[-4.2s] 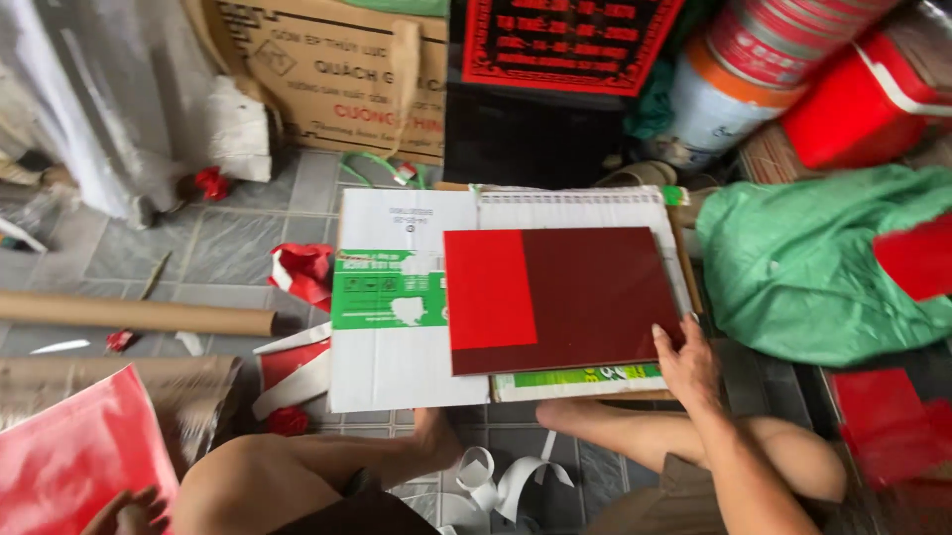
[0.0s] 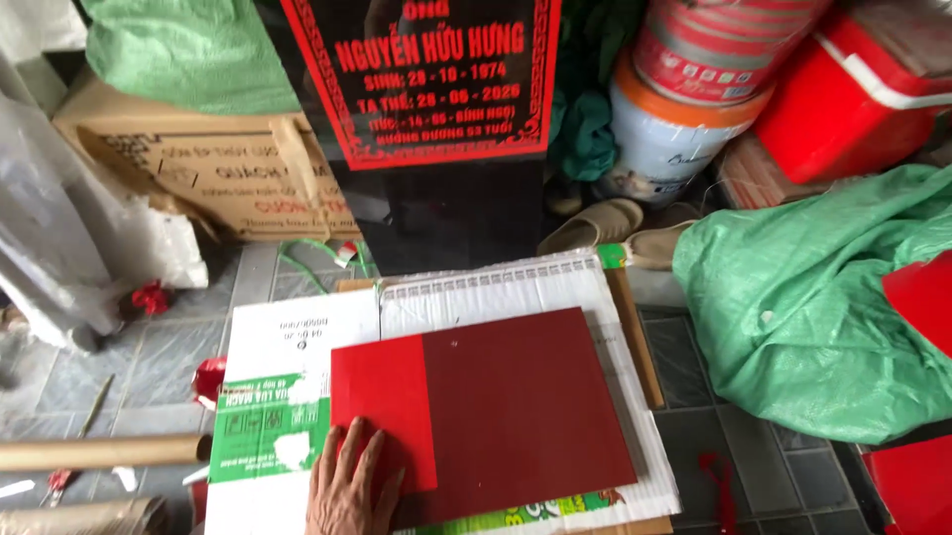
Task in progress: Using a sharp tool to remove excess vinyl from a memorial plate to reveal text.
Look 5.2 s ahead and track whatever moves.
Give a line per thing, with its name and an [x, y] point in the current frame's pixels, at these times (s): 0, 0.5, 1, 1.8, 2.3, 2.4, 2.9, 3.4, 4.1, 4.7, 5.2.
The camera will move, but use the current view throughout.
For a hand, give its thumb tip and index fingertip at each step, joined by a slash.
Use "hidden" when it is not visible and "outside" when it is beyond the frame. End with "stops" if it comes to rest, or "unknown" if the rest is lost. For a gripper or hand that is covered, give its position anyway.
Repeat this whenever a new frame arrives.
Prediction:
small metal blade: hidden hidden hidden outside [459, 466] [444, 451] [431, 437] [432, 439] [433, 437] [433, 435] [431, 428]
small folded red vinyl scrap: hidden hidden hidden outside [356, 534] [354, 534] [341, 527] [327, 519] stops
left hand: [397, 472]/[379, 427] [398, 482]/[378, 432] outside/[409, 493] outside outside outside/[391, 506] [407, 499]/[397, 453] [407, 487]/[403, 432] [402, 494]/[405, 453] [411, 478]/[413, 428] [405, 449]/[415, 423]

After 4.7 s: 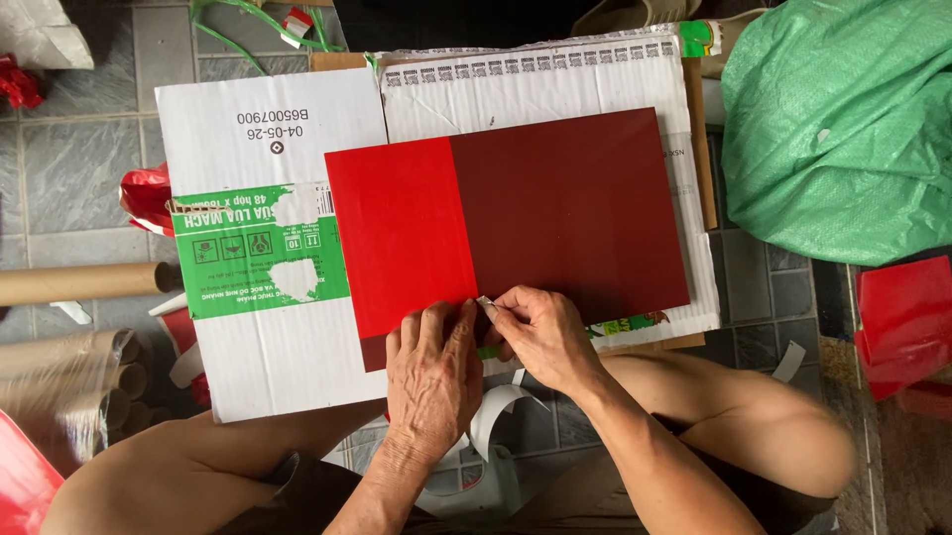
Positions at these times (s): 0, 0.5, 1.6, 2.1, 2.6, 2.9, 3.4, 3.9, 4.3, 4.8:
small metal blade: [486, 305] [487, 298] [528, 262] [364, 87] [404, 44] [449, 275] [443, 260] [463, 316] [419, 316] [425, 303]
thin red vinyl border strip: hidden hidden [267, 82] [282, 107] [287, 95] [324, 374] [383, 365] [399, 402] hidden hidden
left hand: [471, 354]/[467, 300] [464, 325]/[470, 295] outside [236, 41]/outside [291, 119]/[308, 127] [307, 405]/[312, 370] [391, 396]/[355, 337] [393, 399]/[379, 376] [397, 387]/[379, 356] [399, 365]/[390, 298]
right hand: [491, 308]/[491, 318] [494, 296]/[488, 312] [531, 280]/[525, 275] [373, 83]/[378, 106] [411, 56]/[418, 75] [460, 273]/[462, 270] [457, 260]/[446, 231] [480, 312]/[482, 306] [429, 321]/[430, 325] [430, 304]/[430, 313]

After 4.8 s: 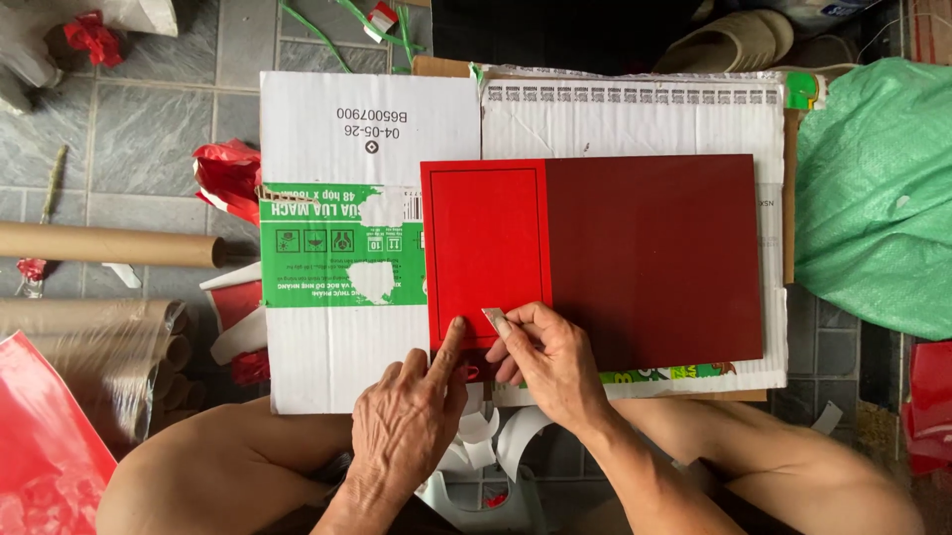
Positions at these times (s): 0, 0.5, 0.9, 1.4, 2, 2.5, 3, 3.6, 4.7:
small metal blade: [494, 318] [495, 309] [478, 324] stops
left hand: [460, 377]/[458, 308] [468, 368]/[454, 301] [456, 389]/[449, 357] [455, 381]/[452, 342] [462, 378]/[459, 334] [468, 370]/[461, 319] [463, 373]/[459, 324] [460, 375]/[456, 327] [453, 350]/[456, 326]
right hand: [501, 320]/[497, 328] [502, 318]/[498, 328] [482, 326]/[485, 335] stops

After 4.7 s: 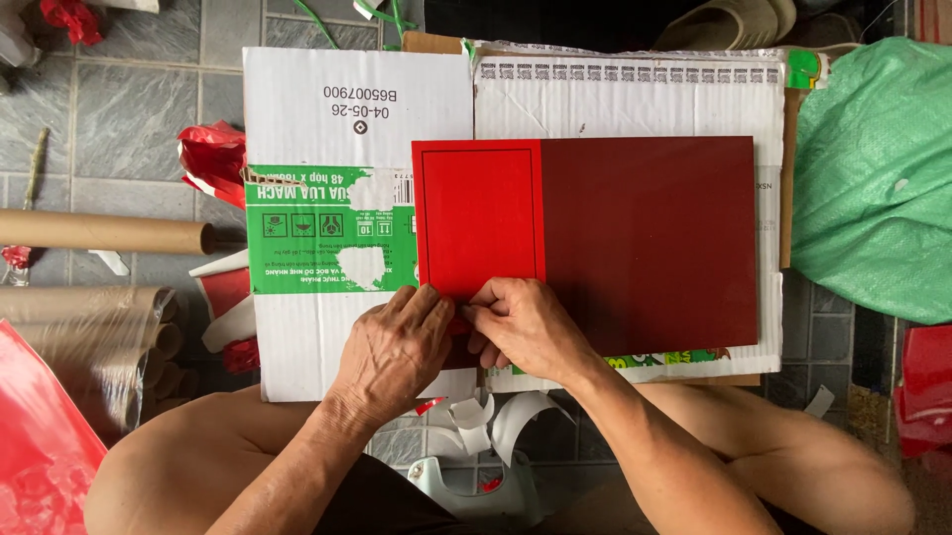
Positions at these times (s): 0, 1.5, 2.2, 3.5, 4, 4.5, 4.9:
tiny red vinyl letter cutout: hidden hidden hidden [428, 361] [432, 363] [435, 365] [433, 384]
left hand: [442, 333]/[444, 309] [436, 332]/[438, 298] [441, 335]/[440, 311] [421, 351]/[413, 349] [429, 354]/[441, 298] [428, 375]/[443, 294] [410, 371]/[418, 323]
right hand: [467, 308]/[469, 321] [467, 308]/[470, 320] [468, 306]/[470, 318] [461, 302]/[473, 319] [465, 304]/[473, 319] [481, 292]/[478, 309] [481, 296]/[481, 311]

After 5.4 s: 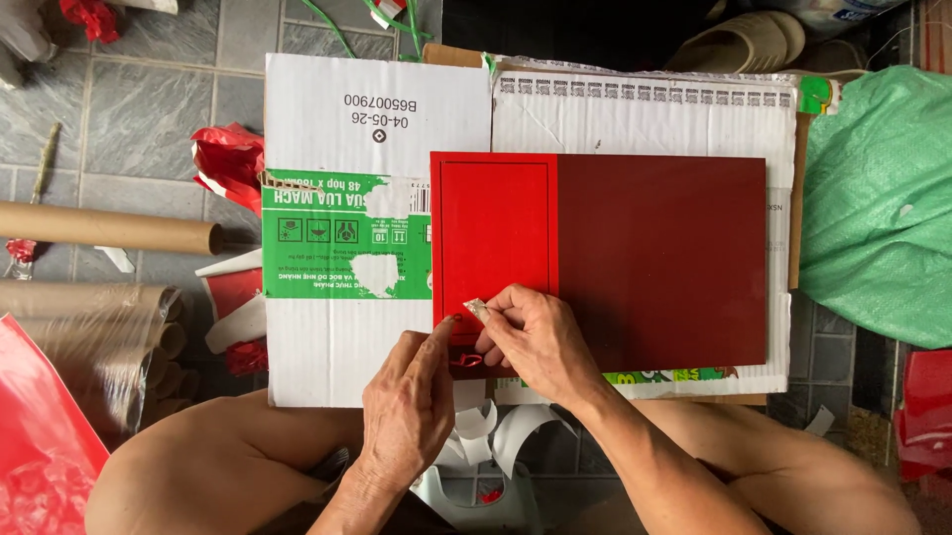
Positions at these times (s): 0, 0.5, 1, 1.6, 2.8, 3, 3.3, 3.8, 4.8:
small metal blade: [476, 308] [478, 301] [478, 297] [482, 296] [504, 333] [517, 303] [491, 298] [485, 298] [479, 313]
tiny red vinyl letter cutout: [467, 360] [467, 340] [466, 320] [465, 318] [438, 353] [446, 370] [463, 358] hidden hidden
left hand: [440, 359]/[450, 315] [455, 346]/[461, 298] [448, 327]/[462, 291] [448, 323]/[466, 288] [411, 364]/[425, 337] [418, 370]/[439, 333] [435, 367]/[451, 316] [453, 361]/[459, 304] [439, 313]/[436, 309]
right hand: [479, 308]/[484, 320] [482, 301]/[483, 315] [487, 294]/[478, 311] [493, 291]/[483, 307] [507, 342]/[512, 339] [528, 311]/[524, 314] [495, 301]/[494, 313] [490, 303]/[491, 311] [494, 311]/[487, 324]

